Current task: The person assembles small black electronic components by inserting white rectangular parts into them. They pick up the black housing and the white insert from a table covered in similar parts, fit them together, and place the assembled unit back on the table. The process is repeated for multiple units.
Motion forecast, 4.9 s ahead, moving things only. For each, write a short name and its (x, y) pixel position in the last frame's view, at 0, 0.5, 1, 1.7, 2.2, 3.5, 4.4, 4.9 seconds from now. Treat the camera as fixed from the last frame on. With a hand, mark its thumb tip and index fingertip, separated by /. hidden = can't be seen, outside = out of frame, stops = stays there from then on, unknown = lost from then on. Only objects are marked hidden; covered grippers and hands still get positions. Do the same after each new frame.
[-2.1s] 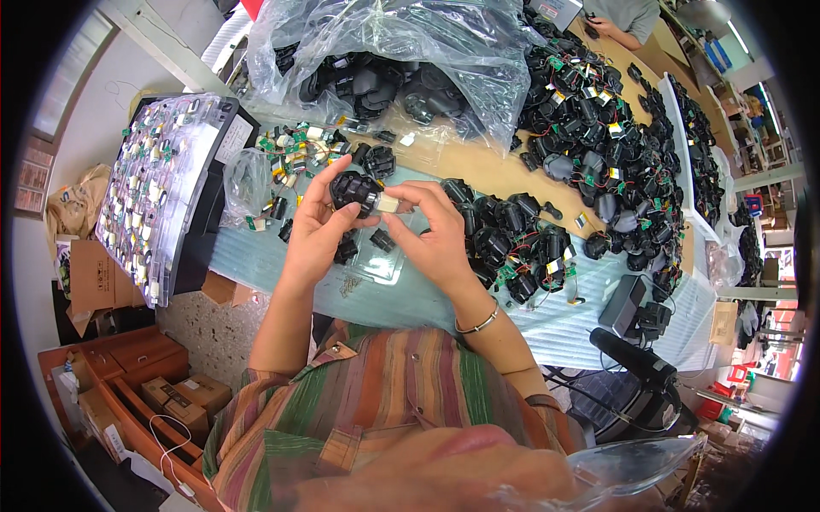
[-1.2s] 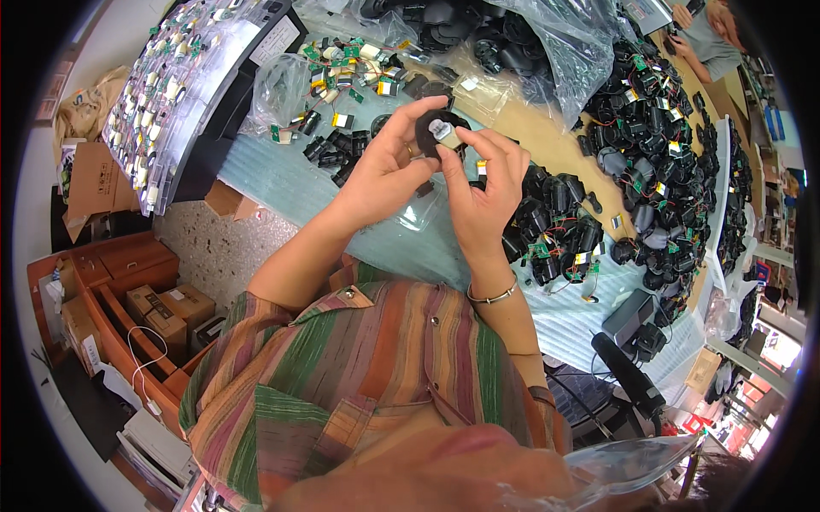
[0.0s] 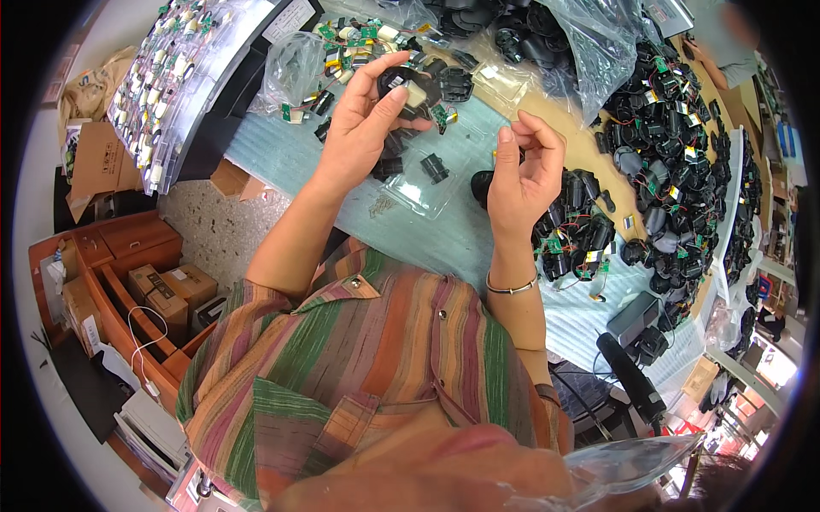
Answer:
round black plastic housing: (402, 88) (384, 82) (429, 100) (457, 119) (455, 125) (489, 219) (477, 215) (477, 215)
white motor with wired circuit board and battery: (413, 93) (393, 83) (436, 102) hidden hidden hidden hidden hidden
small curved black cover: (434, 168) (433, 169) (474, 136) (469, 124) (462, 126) hidden hidden hidden
round black plastic housing: (455, 84) (455, 84) (455, 84) (455, 84) (455, 84) (455, 84) (455, 84) (437, 56)
left hand: (401, 90)/(409, 58) (379, 78)/(382, 49) (427, 111)/(429, 64) (434, 117)/(450, 81) (453, 134)/(461, 96) (484, 226)/(492, 199) (442, 104)/(439, 71) (436, 71)/(432, 64)
right hand: (502, 134)/(517, 117) (428, 179)/(432, 146) (472, 152)/(481, 117) (464, 142)/(487, 119) (456, 145)/(484, 118) (541, 185)/(542, 171) (511, 194)/(518, 171) (483, 182)/(488, 161)

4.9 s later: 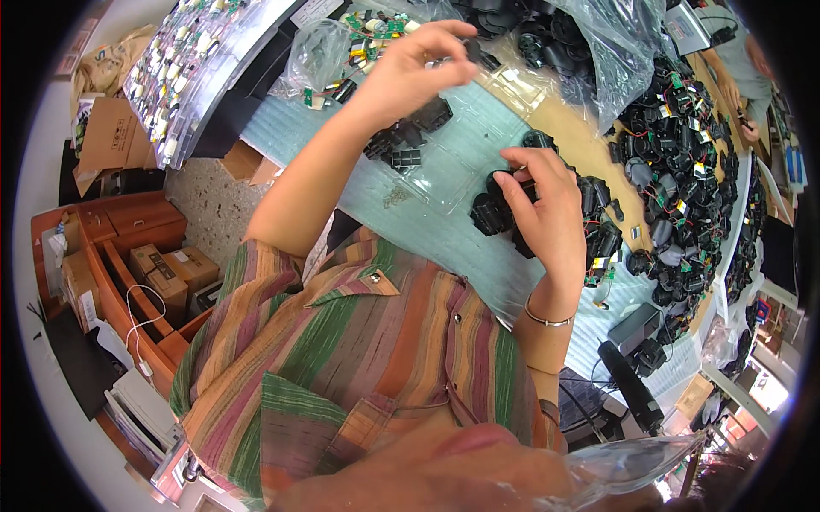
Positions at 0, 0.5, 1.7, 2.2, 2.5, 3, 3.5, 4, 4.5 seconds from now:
round black plastic housing: (464, 54) (306, 64) (426, 70) (429, 90) (474, 79) (515, 107) (497, 94) (449, 46) (436, 45)
white motor with wired circuit board and battery: hidden hidden (460, 139) (550, 113) (527, 117) (527, 120) (500, 103) (466, 53) (448, 43)
left hand: (462, 67)/(458, 61) (291, 62)/(292, 44) (420, 74)/(441, 37) (435, 91)/(445, 65) (471, 91)/(480, 45) (503, 114)/(519, 72) (498, 101)/(502, 60) (449, 53)/(446, 14) (431, 44)/(424, 5)
right hand: (500, 180)/(506, 160) (414, 77)/(415, 61) (490, 88)/(450, 81) (552, 124)/(550, 95) (515, 123)/(544, 95) (518, 134)/(544, 116) (533, 137)/(564, 120) (457, 182)/(455, 169) (416, 166)/(413, 149)

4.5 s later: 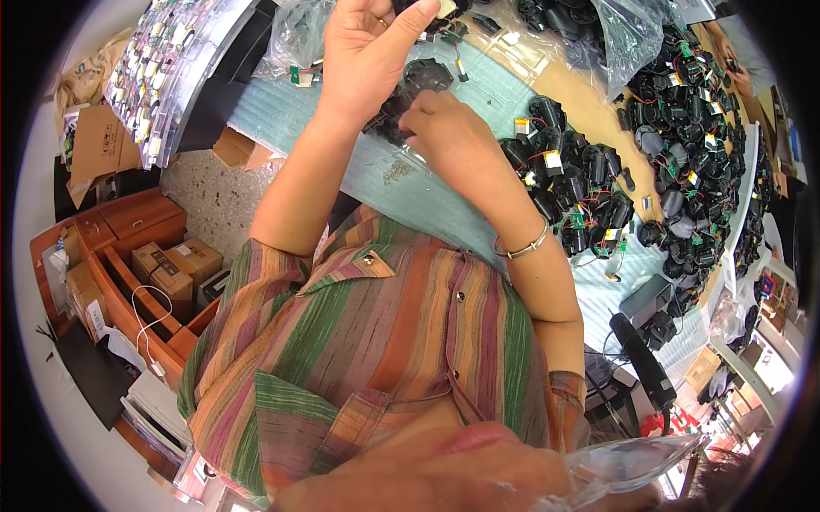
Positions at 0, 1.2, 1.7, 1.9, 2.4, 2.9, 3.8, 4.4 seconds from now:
round black plastic housing: (429, 9) (495, 77) (481, 78) (474, 74) (479, 78) (481, 72) (506, 85) (512, 92)
white motor with wired circuit board and battery: (443, 6) hidden hidden hidden (484, 84) (489, 75) (498, 80) hidden
small curved black cover: (401, 134) (501, 81) (483, 87) (476, 74) (482, 92) (481, 86) (496, 92) (513, 93)
left hand: (424, 8)/outside (469, 75)/(490, 38) (455, 59)/(477, 42) (439, 53)/(465, 36) (450, 59)/(474, 44) (454, 55)/(467, 35) (475, 68)/(496, 51) (490, 77)/(509, 63)
right hand: (416, 139)/(411, 121) (497, 105)/(521, 79) (482, 113)/(503, 86) (475, 108)/(497, 90) (479, 115)/(500, 101) (478, 111)/(501, 91) (496, 120)/(514, 103) (511, 116)/(535, 90)

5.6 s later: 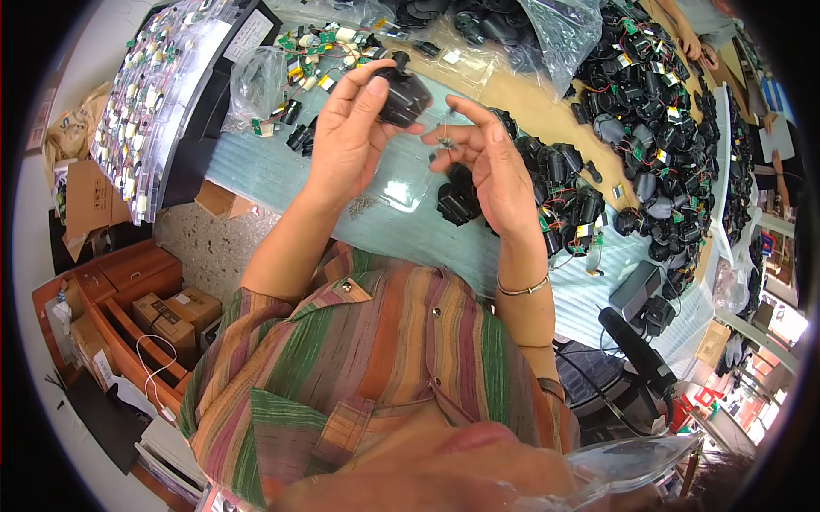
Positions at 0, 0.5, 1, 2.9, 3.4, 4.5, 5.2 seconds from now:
round black plastic housing: (401, 97) (349, 114) (420, 142) (462, 173) hidden hidden hidden
round black plastic housing: hidden hidden hidden (427, 44) (432, 117) (413, 151) (418, 171)
left hand: (374, 82)/(391, 63) (333, 105)/(342, 83) (413, 147)/(412, 121) (413, 23)/(431, 25) (424, 103)/(435, 88) (409, 160)/(422, 126) (415, 169)/(430, 133)
right hand: (495, 121)/(447, 105) (454, 159)/(442, 131) (518, 119)/(515, 99) (478, 112)/(489, 80) (456, 107)/(453, 90) (432, 152)/(425, 125) (433, 149)/(423, 129)

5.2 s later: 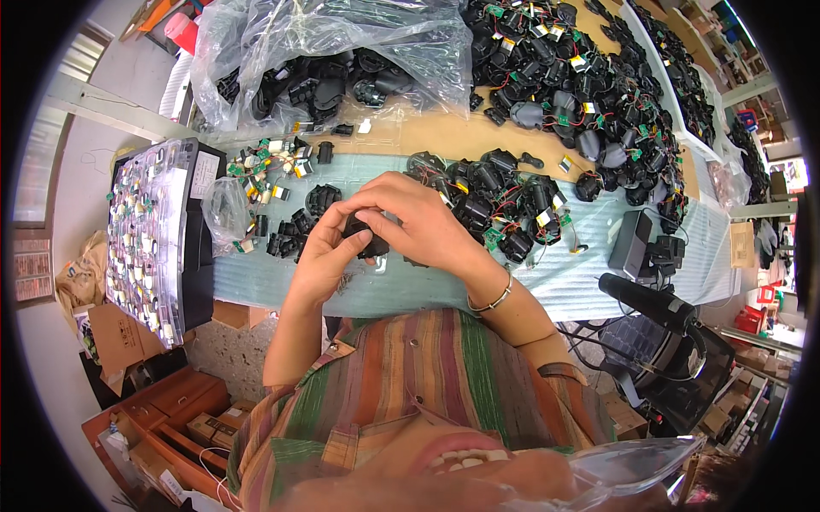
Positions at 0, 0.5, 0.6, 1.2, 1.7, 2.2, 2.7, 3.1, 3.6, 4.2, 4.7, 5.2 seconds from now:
round black plastic housing: (366, 237) (366, 237) (366, 238) (369, 236) (373, 233) (391, 226) (392, 226) (393, 225) (395, 221) stops
left hand: (367, 235)/(368, 201) (369, 236)/(370, 208) (368, 238)/(370, 209) (372, 234)/(372, 210) (373, 233)/(372, 206) (394, 221)/(392, 195) (396, 221)/(396, 196) (397, 221)/(396, 198) (399, 219)/(401, 198) stops
right hand: (366, 216)/(351, 204) (367, 220)/(357, 210) (369, 220)/(356, 209) (373, 221)/(360, 209) (381, 234)/(374, 217) (403, 220)/(398, 199) (406, 215)/(402, 198) (407, 214)/(403, 196) (409, 209)/(403, 193) (410, 208)/(403, 191) stops

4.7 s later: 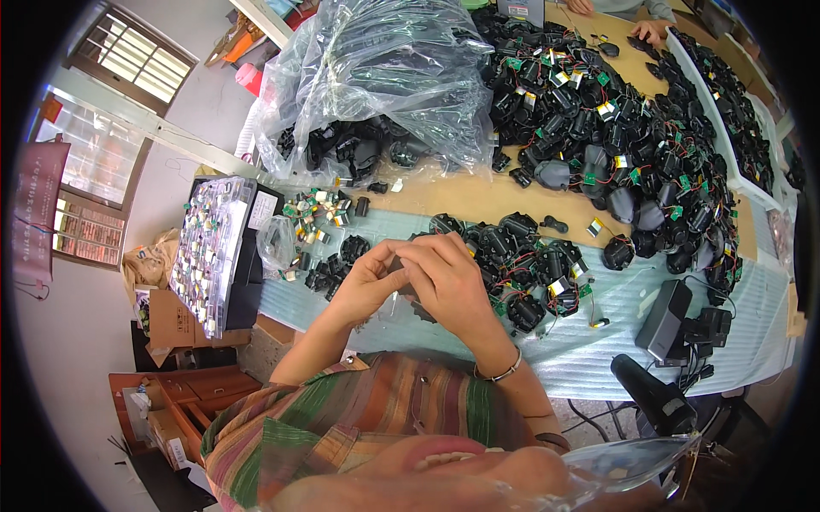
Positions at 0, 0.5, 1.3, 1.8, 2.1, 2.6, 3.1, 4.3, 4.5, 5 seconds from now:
round black plastic housing: (401, 271) (401, 271) (402, 271) (401, 269) (383, 273) (281, 261) (275, 262) (317, 247) (320, 244) (329, 242)
white motor with wired circuit board and battery: hidden hidden hidden hidden hidden hidden hidden (346, 243) (360, 256) (367, 249)
left hand: (412, 271)/(417, 251) (412, 271)/(417, 252) (413, 271)/(420, 252) (412, 271)/(418, 251) (381, 266)/(382, 239) (266, 259)/(257, 237) (264, 265)/(260, 247) (317, 243)/(319, 220) (322, 245)/(329, 229) (317, 225)/(337, 215)
right hand: (410, 264)/(405, 248) (410, 265)/(404, 247) (412, 264)/(404, 248) (409, 264)/(403, 249) (426, 250)/(427, 235) (382, 274)/(373, 263) (330, 237)/(324, 226) (363, 203)/(355, 186) (354, 194)/(351, 178) (354, 218)/(348, 218)

